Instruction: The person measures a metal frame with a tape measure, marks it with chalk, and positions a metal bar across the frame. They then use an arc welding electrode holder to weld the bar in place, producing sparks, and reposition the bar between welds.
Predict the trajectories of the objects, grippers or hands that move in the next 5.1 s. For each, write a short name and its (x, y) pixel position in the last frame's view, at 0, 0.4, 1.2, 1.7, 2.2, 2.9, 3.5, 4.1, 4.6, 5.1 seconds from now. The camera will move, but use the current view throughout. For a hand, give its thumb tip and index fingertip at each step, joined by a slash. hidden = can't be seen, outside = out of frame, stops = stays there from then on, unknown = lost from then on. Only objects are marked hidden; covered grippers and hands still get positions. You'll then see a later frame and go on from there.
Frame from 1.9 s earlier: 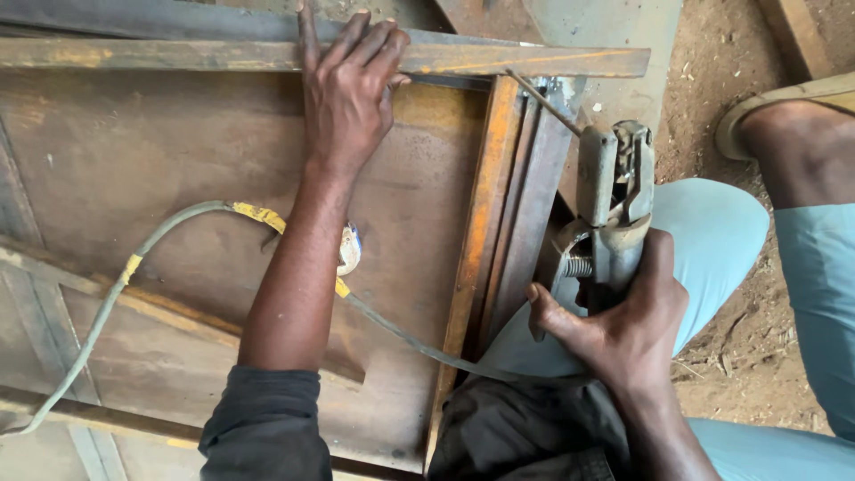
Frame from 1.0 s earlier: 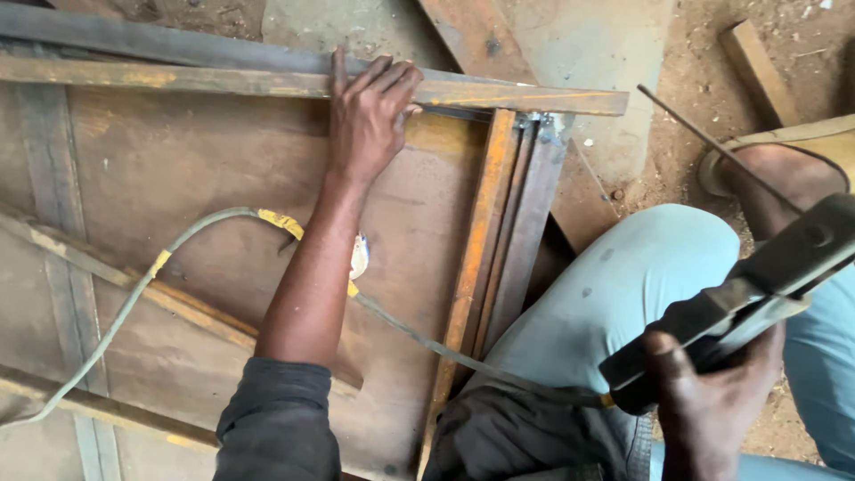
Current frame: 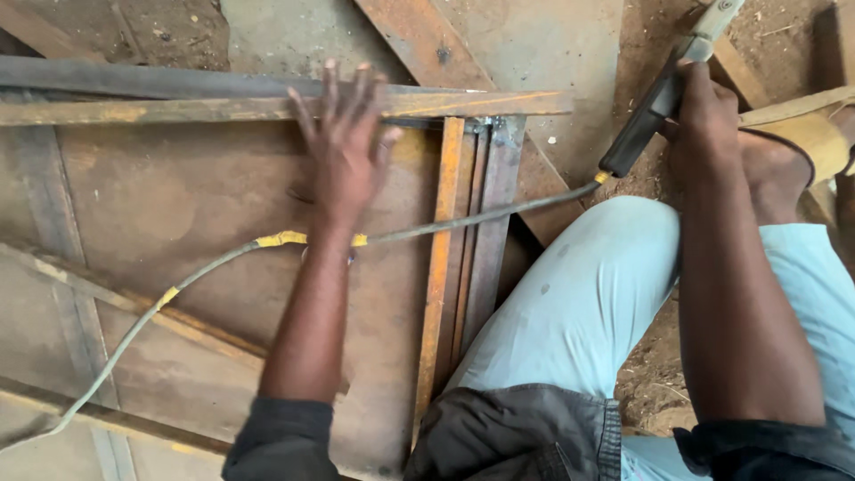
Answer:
white and blue tape measure: (328, 263) (328, 263) (328, 263) (333, 268) (345, 304) (408, 190) (339, 126) (338, 129) (342, 127) (290, 156)
left hand: (402, 126)/(379, 71) (454, 167)/(453, 118) (353, 234)/(296, 215) (356, 272)/(306, 247) (329, 306)/(351, 285) (438, 193)/(422, 159) (353, 119)/(349, 109) (349, 116)/(342, 102) (352, 111)/(349, 99) (328, 160)/(261, 115)
right hand: (689, 54)/(666, 74) (695, 83)/(733, 56) (536, 116)/(526, 100) (538, 122)/(525, 103) (482, 213)/(466, 188) (533, 178)/(539, 162) (552, 107)/(571, 94) (424, 160)/(455, 148) (455, 150)/(477, 139) (704, 112)/(710, 98)

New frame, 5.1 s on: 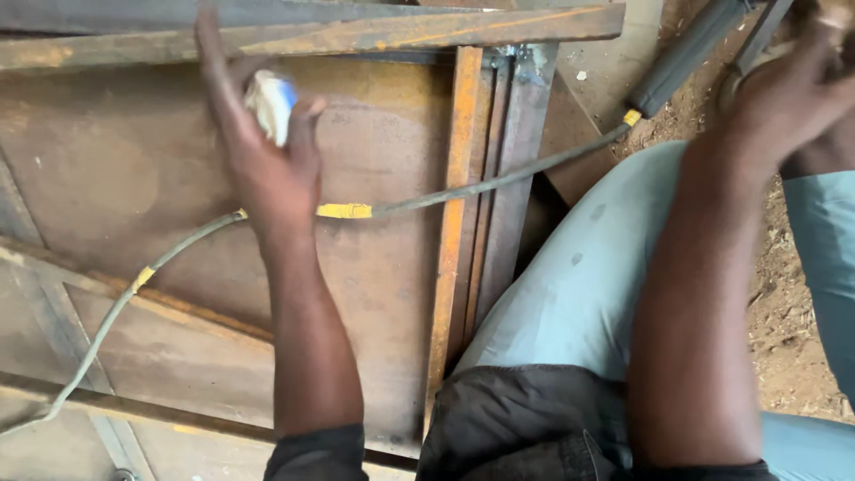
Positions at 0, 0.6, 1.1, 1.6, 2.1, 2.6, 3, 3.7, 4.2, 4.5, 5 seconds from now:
welding electrode holder with cable: (695, 47) (717, 46) (833, 284) (649, 253) (572, 217) (564, 214) (565, 211) (562, 211) (573, 198) (586, 167) (574, 155)
white and blue tape measure: (271, 106) (236, 174) stops
left hand: (323, 110)/(223, 46) (354, 88)/(307, 10) (371, 61)/(372, 14) (367, 55)/(372, 10) (372, 53)/(370, 10) (376, 50)/(374, 1) (375, 49)/(374, 3) (382, 47)/(379, 1) (375, 46)/(383, 3) outside outside
right hand: (823, 19)/(822, 1) outside outside (553, 321)/(644, 249) (487, 279)/(573, 228) (481, 276)/(567, 220) (480, 275)/(569, 223) (483, 274)/(568, 221) (500, 261)/(586, 215) (522, 223)/(573, 171) (511, 211)/(562, 147)

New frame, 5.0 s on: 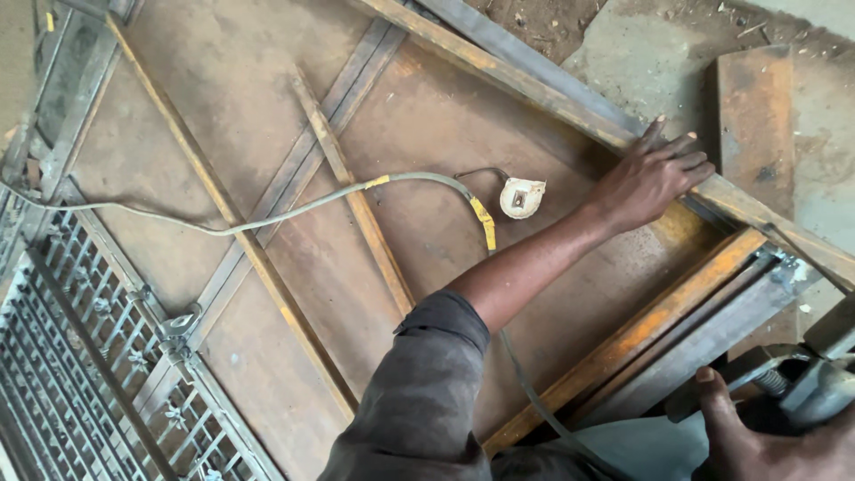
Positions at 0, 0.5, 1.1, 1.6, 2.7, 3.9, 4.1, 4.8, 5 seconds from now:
welding electrode holder with cable: (808, 381) (815, 380) (844, 430) (815, 397) outside (847, 246) (847, 246) (834, 274) outside
left hand: (680, 174)/(711, 166) (679, 170)/(712, 166) (662, 187)/(700, 177) (657, 190)/(687, 179) (667, 194)/(692, 178) (692, 178)/(724, 163) (688, 182)/(722, 164) (686, 182)/(716, 167) (680, 187)/(708, 173)
right hand: (700, 380)/(787, 367) (696, 375)/(807, 362) (769, 409)/(830, 408) (690, 391)/(787, 415) (753, 375)/outside (759, 263)/(845, 280) (759, 262)/(846, 278) (790, 284)/(854, 289) (792, 288)/outside

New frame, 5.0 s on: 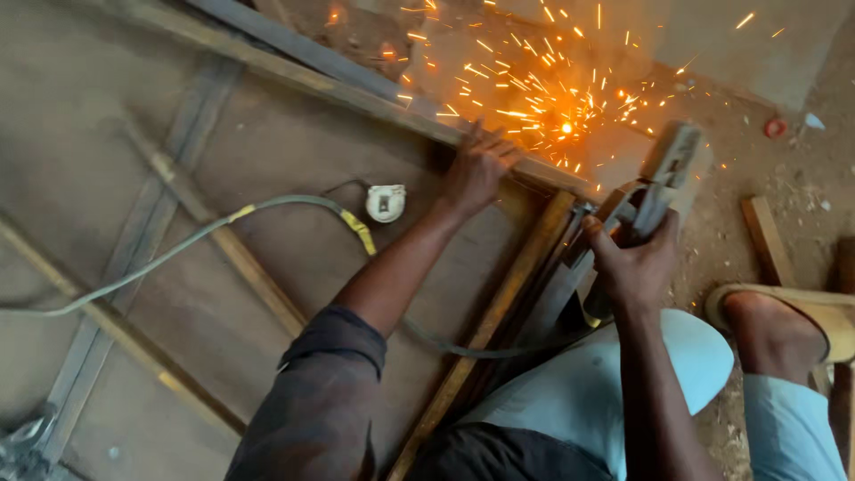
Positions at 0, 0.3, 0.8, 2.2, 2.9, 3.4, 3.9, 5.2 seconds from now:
welding electrode holder with cable: (645, 211) (660, 318) (595, 314) (609, 296) (603, 305) (602, 307) (634, 333) (782, 473)
white and blue tape measure: (386, 202) (386, 202) (386, 202) (386, 202) (386, 202) (386, 202) (386, 202) (342, 260)
left hand: (505, 158)/(522, 143) (494, 167)/(515, 153) (489, 168)/(506, 151) (498, 165)/(503, 148) (497, 176)/(513, 159) (501, 174)/(518, 161) (494, 178)/(515, 165) (358, 254)/(338, 231)
right hand: (590, 218)/(638, 208) (593, 325)/(648, 310) (529, 334)/(590, 321) (534, 314)/(607, 302) (537, 326)/(595, 322) (536, 325)/(591, 311) (553, 343)/(636, 326) outside/(799, 413)

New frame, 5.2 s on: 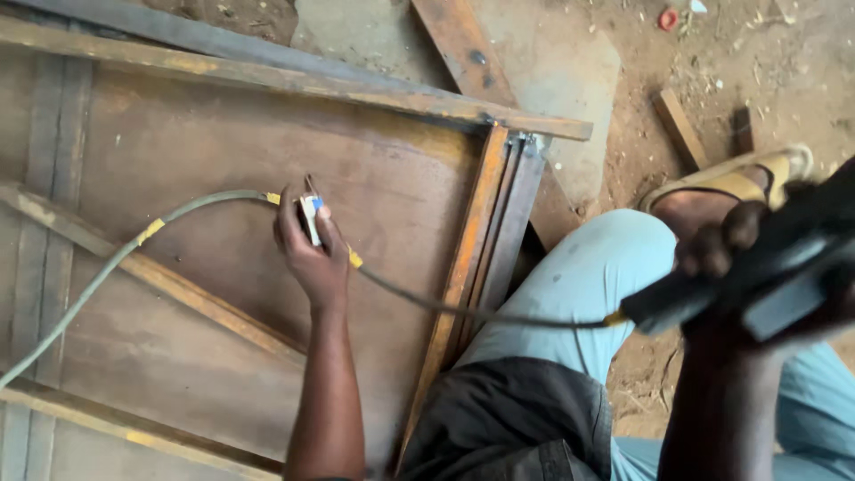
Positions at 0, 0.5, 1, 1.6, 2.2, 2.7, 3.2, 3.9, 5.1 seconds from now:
welding electrode holder with cable: (761, 274) (655, 161) (622, 178) (659, 172) (649, 186) (644, 188) (645, 186) (663, 181) outside
white and blue tape measure: (311, 218) (502, 187) (549, 185) (406, 131) (399, 106) (399, 111) (397, 105) (413, 148) (398, 264)
left hand: (326, 208)/(296, 189) (532, 179)/(518, 133) (591, 191)/(563, 104) (434, 120)/(440, 109) (432, 104)/(438, 96) (431, 105)/(435, 95) (426, 103)/(431, 97) (446, 148)/(411, 81) (407, 249)/(389, 243)
right hand: outside/(765, 220) (710, 145)/(639, 133) (643, 176)/(590, 173) (685, 178)/(650, 158) (698, 202)/(653, 171) (693, 202)/(655, 176) (697, 202)/(653, 172) (706, 192)/(672, 160) outside

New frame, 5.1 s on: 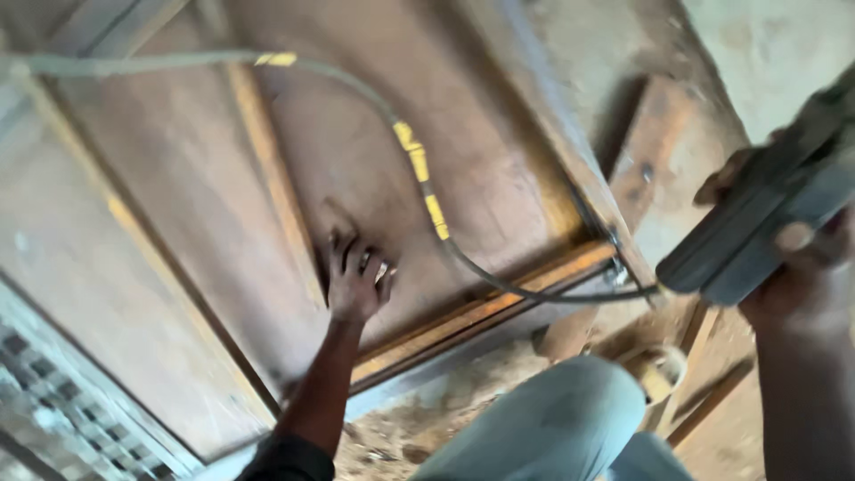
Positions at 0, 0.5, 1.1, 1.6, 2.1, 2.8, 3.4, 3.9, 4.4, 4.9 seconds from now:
welding electrode holder with cable: (768, 200) (634, 236) (456, 115) (370, 141) (363, 171) (330, 127) (303, 151) (297, 158) (275, 223) (275, 223)
white and blue tape measure: (375, 267) (407, 237) hidden hidden hidden outside (400, 464) (392, 445) (369, 431) (348, 469)
left hand: (392, 269)/(383, 253) (430, 237)/(406, 216) (351, 383)/(328, 376) outside/(385, 471) outside outside/(406, 480) (388, 465)/(396, 454) (385, 454)/(390, 434) (349, 447)/(340, 431) (356, 447)/(355, 446)
right hand: (770, 237)/(772, 166) (607, 232)/(585, 179) (453, 121)/(435, 105) (341, 143)/(337, 141) (353, 189)/(372, 179) (324, 135)/(331, 128) (298, 152)/(312, 152) (293, 168)/(288, 148) (377, 418)/(376, 400) (307, 388)/(307, 376)

